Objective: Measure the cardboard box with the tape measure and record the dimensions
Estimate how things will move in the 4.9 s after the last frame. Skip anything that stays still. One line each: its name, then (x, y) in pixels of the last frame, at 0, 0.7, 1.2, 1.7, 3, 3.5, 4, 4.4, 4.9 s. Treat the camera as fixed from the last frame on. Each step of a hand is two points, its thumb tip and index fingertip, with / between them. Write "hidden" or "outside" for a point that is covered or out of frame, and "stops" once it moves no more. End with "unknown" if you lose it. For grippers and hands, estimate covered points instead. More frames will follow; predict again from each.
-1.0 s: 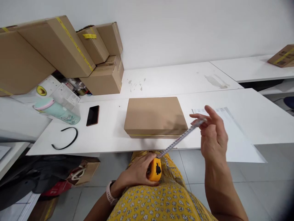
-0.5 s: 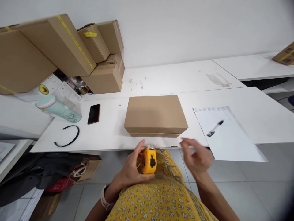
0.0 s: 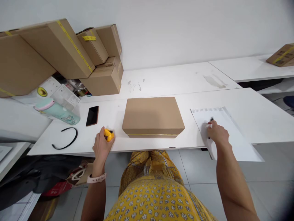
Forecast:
black and clear pen: (211, 123) (239, 126) (248, 125) hidden (199, 97) (169, 97) (166, 97) (164, 98) (163, 98)
white sheet of paper: (227, 133) (219, 133) (219, 127) hidden (174, 126) (175, 134) stops
plain flat cardboard box: (153, 115) (153, 115) (160, 114) stops
left hand: (114, 136)/(103, 127) (115, 128)/(106, 121) (138, 126)/(134, 115) (136, 129)/(135, 116) (156, 139)/(166, 121) (152, 128)/(159, 119) (152, 126)/(158, 118) stops
right hand: (208, 127)/(208, 125) (225, 127)/(236, 127) (236, 125)/(241, 126) unknown

